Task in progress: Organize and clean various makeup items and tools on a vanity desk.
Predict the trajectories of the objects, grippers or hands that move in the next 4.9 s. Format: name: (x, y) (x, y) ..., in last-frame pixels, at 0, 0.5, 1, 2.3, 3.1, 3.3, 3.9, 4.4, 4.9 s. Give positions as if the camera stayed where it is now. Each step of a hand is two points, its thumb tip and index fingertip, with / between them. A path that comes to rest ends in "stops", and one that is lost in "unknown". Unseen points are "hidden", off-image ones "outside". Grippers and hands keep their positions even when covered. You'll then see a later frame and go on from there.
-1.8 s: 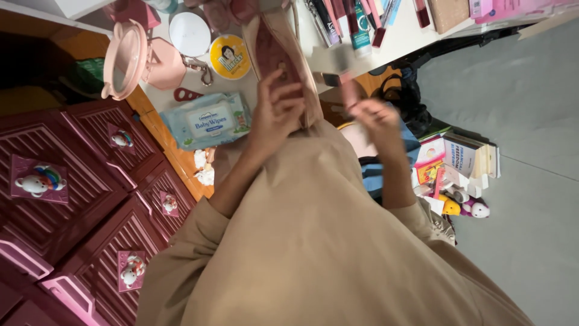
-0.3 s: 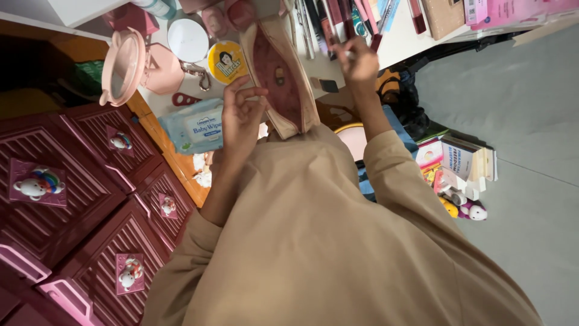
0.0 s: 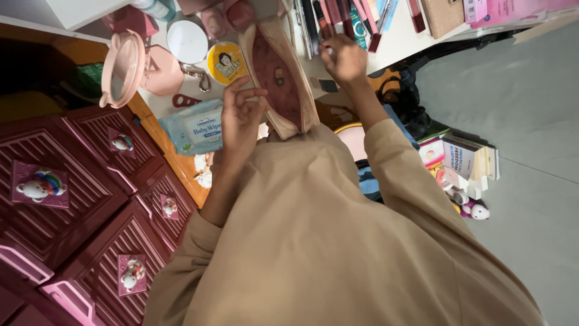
black and lavender mascara tube: (313, 25) (316, 27) (330, 73) (425, 68) (420, 42) (431, 43) (454, 34) (474, 27) (496, 46)
white wet wipe: (327, 53) (333, 62) (352, 131) (399, 100) (409, 141) (411, 147) (435, 181) (442, 185) (443, 185)
left hand: (262, 101)/(247, 78) (267, 101)/(257, 81) (343, 87)/(346, 78) (407, 52)/(406, 47) (400, 15)/(396, 11) (407, 4)/(401, 9) outside outside/(384, 36) (462, 8)/(461, 12)
right hand: (320, 42)/(325, 43) (325, 45)/(326, 42) (346, 109)/(345, 104) (413, 101)/(438, 89) (437, 123)/(455, 110) (430, 137)/(456, 126) (496, 158)/(477, 138) (512, 156)/(486, 141) (514, 159)/(486, 142)

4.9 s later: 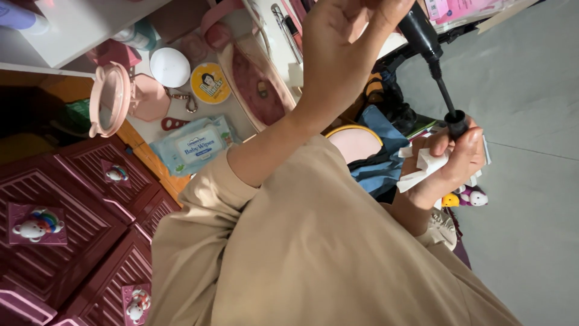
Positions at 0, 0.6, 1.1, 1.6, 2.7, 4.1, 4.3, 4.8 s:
black and lavender mascara tube: (415, 25) (394, 44) (369, 66) (324, 60) (261, 55) (305, 64) (310, 74) (312, 74)
white wet wipe: (422, 169) (393, 134) (379, 139) (338, 111) hidden (334, 139) (371, 151) (355, 141)
left hand: (396, 1)/(398, 5) (388, 36)/(384, 28) (366, 54)/(363, 43) (321, 49)/(318, 50) (245, 27)/(264, 23) (337, 71)/(331, 66) (336, 75)/(346, 57) (343, 73)/(350, 64)
right hand: (481, 136)/(454, 124) (421, 114)/(432, 96) (402, 84)/(383, 90) (351, 86)/(355, 83) unknown

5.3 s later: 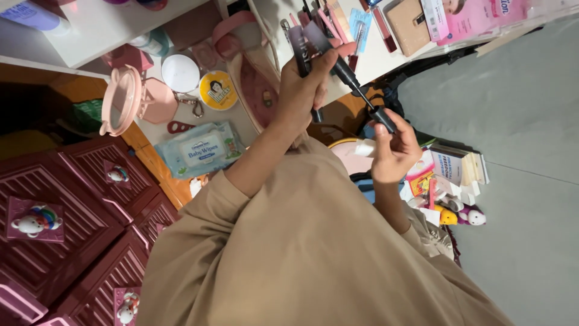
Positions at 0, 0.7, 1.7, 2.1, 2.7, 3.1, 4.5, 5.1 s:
black and lavender mascara tube: (306, 72) (314, 58) (311, 43) (327, 52) (332, 55) (365, 82) (323, 40) (338, 46)
black and lavender mascara tube: (337, 62) (355, 55) (367, 37) (385, 43) (380, 47) (407, 89) (389, 35) (402, 44)
white wet wipe: (365, 149) (374, 162) (399, 177) (400, 177) (401, 171) (390, 158) (405, 185) (404, 186)
left hand: (330, 54)/(340, 52) (349, 42)/(358, 38) (345, 21)/(345, 50) (365, 29)/(356, 74) (377, 36)/(382, 33) (400, 67)/(404, 62) (366, 12)/(365, 68) (382, 15)/(400, 36)
right hand: (378, 124)/(388, 112) (395, 140)/(407, 128) (453, 158)/(425, 157) (461, 155)/(428, 165) (444, 150)/(439, 137) (415, 134)/(425, 118) (452, 179)/(463, 165) (448, 181)/(463, 168)

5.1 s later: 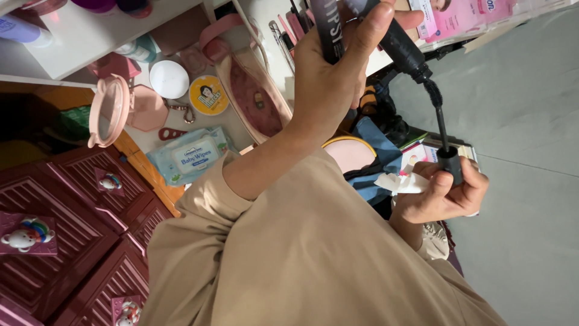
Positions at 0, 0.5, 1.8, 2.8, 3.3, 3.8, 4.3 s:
black and lavender mascara tube: (333, 43) (339, 45) (303, 73) (280, 72) (287, 72) (270, 85) (199, 222)
black and lavender mascara tube: (396, 41) (401, 46) (329, 78) (305, 73) (317, 75) (303, 81) (235, 115)
white wet wipe: (402, 183) (404, 184) (340, 138) (319, 136) (333, 130) (321, 132) (272, 162)
left hand: (377, 11)/(395, 33) (382, 21)/(397, 41) (326, 59)/(327, 64) (297, 58)/(303, 56) (313, 60)/(317, 62) (294, 70)/(304, 62) (192, 222)/(198, 212)
right hand: (445, 177)/(459, 163) (447, 178)/(461, 165) (351, 101)/(347, 94) (327, 99)/(318, 102) (336, 93)/(318, 104) (326, 95)/(307, 106) (260, 125)/(255, 136)

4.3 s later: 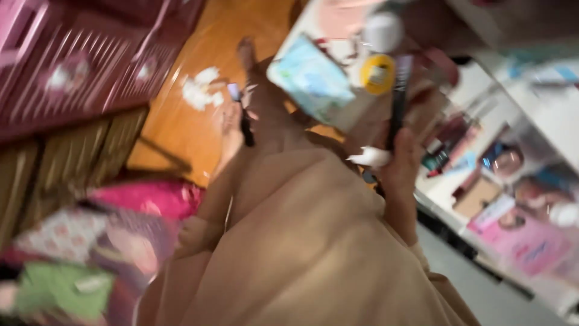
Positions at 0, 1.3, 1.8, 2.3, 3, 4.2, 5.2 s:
black and lavender mascara tube: (242, 115) (220, 121) hidden hidden hidden hidden hidden
black and lavender mascara tube: (398, 101) (348, 100) (489, 148) (502, 182) (497, 187) (481, 189) (482, 194)
white wet wipe: (369, 158) (339, 159) (466, 180) (508, 183) (491, 184) (516, 208) (473, 177)
left hand: (238, 108)/(248, 108) (345, 104)/(351, 100) (474, 150)/(497, 141) (481, 185)/(492, 175) (474, 193)/(481, 183) (465, 189)/(475, 179) (457, 186)/(457, 178)
right hand: (404, 130)/(384, 129) (366, 125)/(343, 128) (475, 190)/(477, 184) (491, 194)/(509, 190) (491, 201)/(505, 193) (512, 215)/(511, 212) (477, 196)/(471, 189)

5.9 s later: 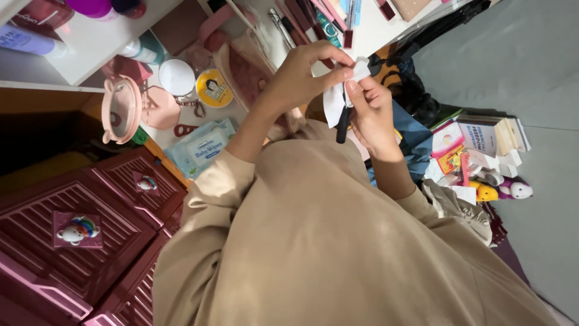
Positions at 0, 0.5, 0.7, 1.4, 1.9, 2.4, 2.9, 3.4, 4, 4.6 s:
black and lavender mascara tube: (346, 109) (349, 117) (347, 118) (334, 74) (338, 91) (325, 71) (312, 53) (325, 79) (299, 67) (317, 92)
white wet wipe: (342, 95) (342, 100) (336, 100) (347, 101) (333, 102) (331, 102) (353, 88) (325, 90) (318, 108) (354, 88)
left hand: (349, 74)/(349, 64) (342, 91)/(346, 73) (339, 94)/(342, 74) (322, 55)/(323, 36) (330, 61)/(333, 44) (317, 49)/(317, 33) (288, 25)/(283, 10) (321, 59)/(316, 42) (296, 58)/(298, 46) (324, 96)/(324, 79)
right hand: (351, 83)/(341, 80) (351, 96)/(345, 85) (348, 97)/(340, 89) (346, 102)/(346, 93) (348, 100)/(339, 91) (337, 97)/(334, 88) (366, 95)/(353, 85) (331, 89)/(333, 73) (323, 105)/(323, 100) (350, 99)/(348, 88)

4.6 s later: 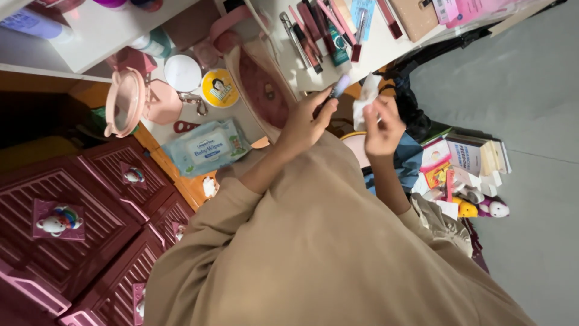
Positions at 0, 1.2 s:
black and lavender mascara tube: (329, 100) (344, 123)
white wet wipe: (365, 100) (365, 114)
left hand: (336, 105)/(336, 88) (350, 131)/(346, 97)
right hand: (360, 109)/(360, 99) (367, 108)/(360, 111)

